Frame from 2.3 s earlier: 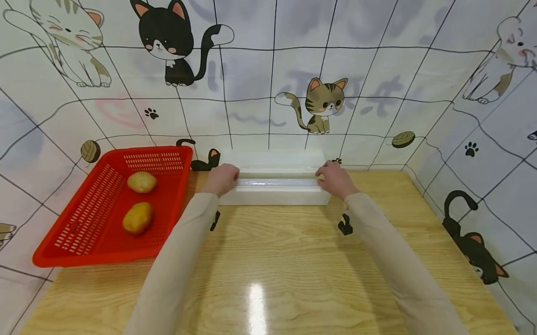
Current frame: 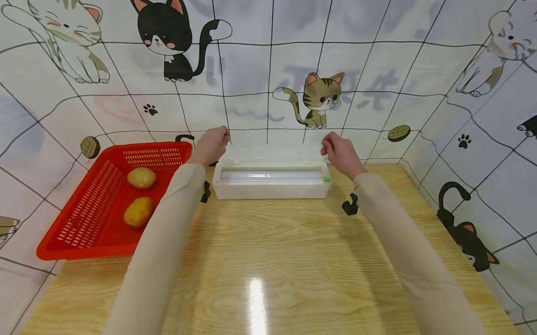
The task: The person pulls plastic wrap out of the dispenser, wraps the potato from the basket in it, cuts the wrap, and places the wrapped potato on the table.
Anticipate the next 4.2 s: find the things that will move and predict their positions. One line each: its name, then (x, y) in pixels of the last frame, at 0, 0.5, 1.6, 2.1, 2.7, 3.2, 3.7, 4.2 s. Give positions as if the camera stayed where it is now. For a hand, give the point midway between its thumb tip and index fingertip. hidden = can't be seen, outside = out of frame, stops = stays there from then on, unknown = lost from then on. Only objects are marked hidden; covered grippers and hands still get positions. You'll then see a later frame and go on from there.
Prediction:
clear plastic wrap sheet: (274, 160) (275, 151) (274, 136) (275, 128) (276, 128) (276, 136) (280, 153) (276, 189)
left hand: (231, 140) (227, 124) (220, 87) (216, 71) (213, 72) (211, 81) (212, 115) (207, 186)
right hand: (328, 143) (330, 127) (341, 92) (349, 75) (353, 77) (360, 89) (372, 121) (357, 199)

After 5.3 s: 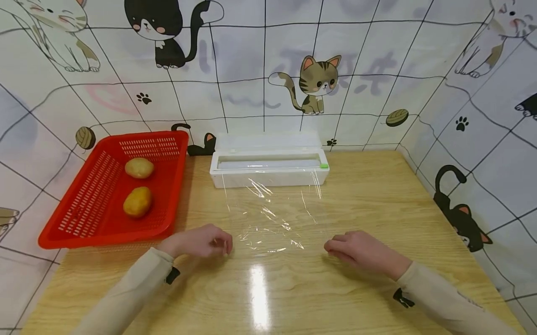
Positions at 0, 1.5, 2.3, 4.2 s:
clear plastic wrap sheet: (274, 214) (272, 221) (272, 220) (271, 225)
left hand: (228, 252) (212, 260) (229, 231) (144, 192)

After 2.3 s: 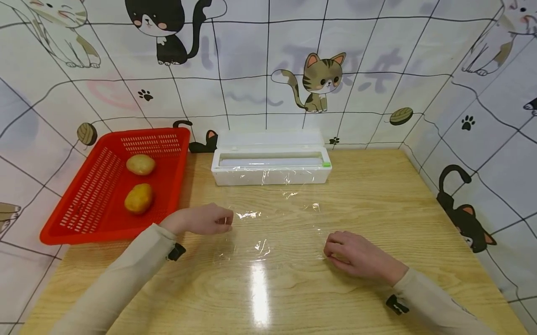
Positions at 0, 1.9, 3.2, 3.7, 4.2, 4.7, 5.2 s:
golden-yellow potato: (139, 198) (140, 200) (165, 162) (190, 158) (230, 183) (267, 214) (281, 223)
left hand: (231, 230) (146, 190) (174, 163) (197, 162) (236, 186) (273, 215) (289, 223)

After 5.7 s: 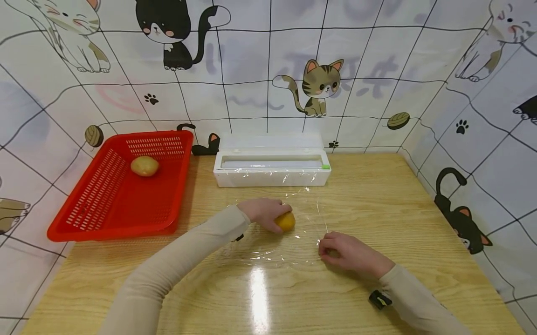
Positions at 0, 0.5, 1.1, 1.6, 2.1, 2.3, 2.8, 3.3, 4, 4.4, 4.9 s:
clear plastic wrap sheet: (274, 223) (274, 223) (274, 223) (274, 223) (276, 217) (276, 216) (275, 214) (275, 212) (275, 207) stops
left hand: (290, 223) (291, 225) (290, 226) (270, 217) (241, 251) (242, 260) (233, 264) (226, 262) (226, 227) (230, 215) (230, 213)

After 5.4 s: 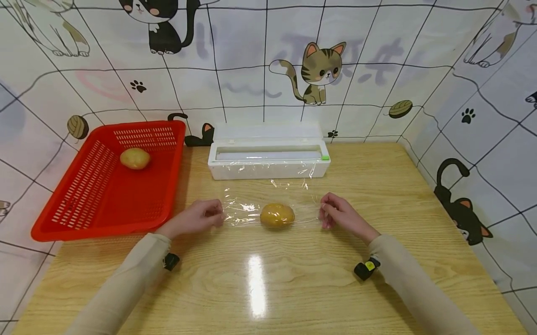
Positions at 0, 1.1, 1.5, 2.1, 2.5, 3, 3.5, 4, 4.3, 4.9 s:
left hand: (226, 218) (227, 216) (232, 210) (232, 215) (230, 215) (241, 215) (242, 218) (239, 223) (255, 223) (272, 215)
right hand: (324, 206) (321, 211) (322, 211) (319, 210) (321, 209) (318, 215) (316, 219) (319, 216) (304, 221) (288, 214)

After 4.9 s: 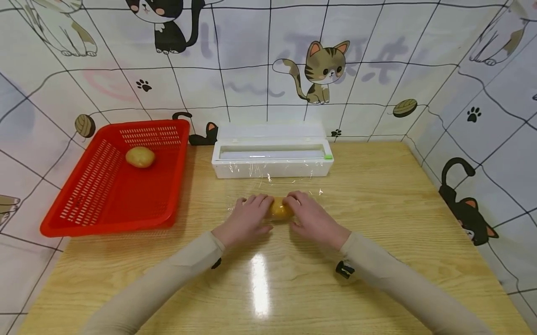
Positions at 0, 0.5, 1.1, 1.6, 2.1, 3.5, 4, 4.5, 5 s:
clear plastic wrap sheet: (276, 195) (276, 191) (277, 189) (277, 186) (276, 186) (287, 186) stops
golden-yellow potato: (279, 208) (278, 203) (279, 195) (278, 190) (276, 187) stops
left hand: (275, 214) (275, 205) (274, 194) (275, 183) (272, 184) (280, 179) (295, 176) (308, 158) (330, 156)
right hand: (291, 212) (286, 204) (288, 191) (288, 186) (287, 183) (323, 161) (325, 162) stops

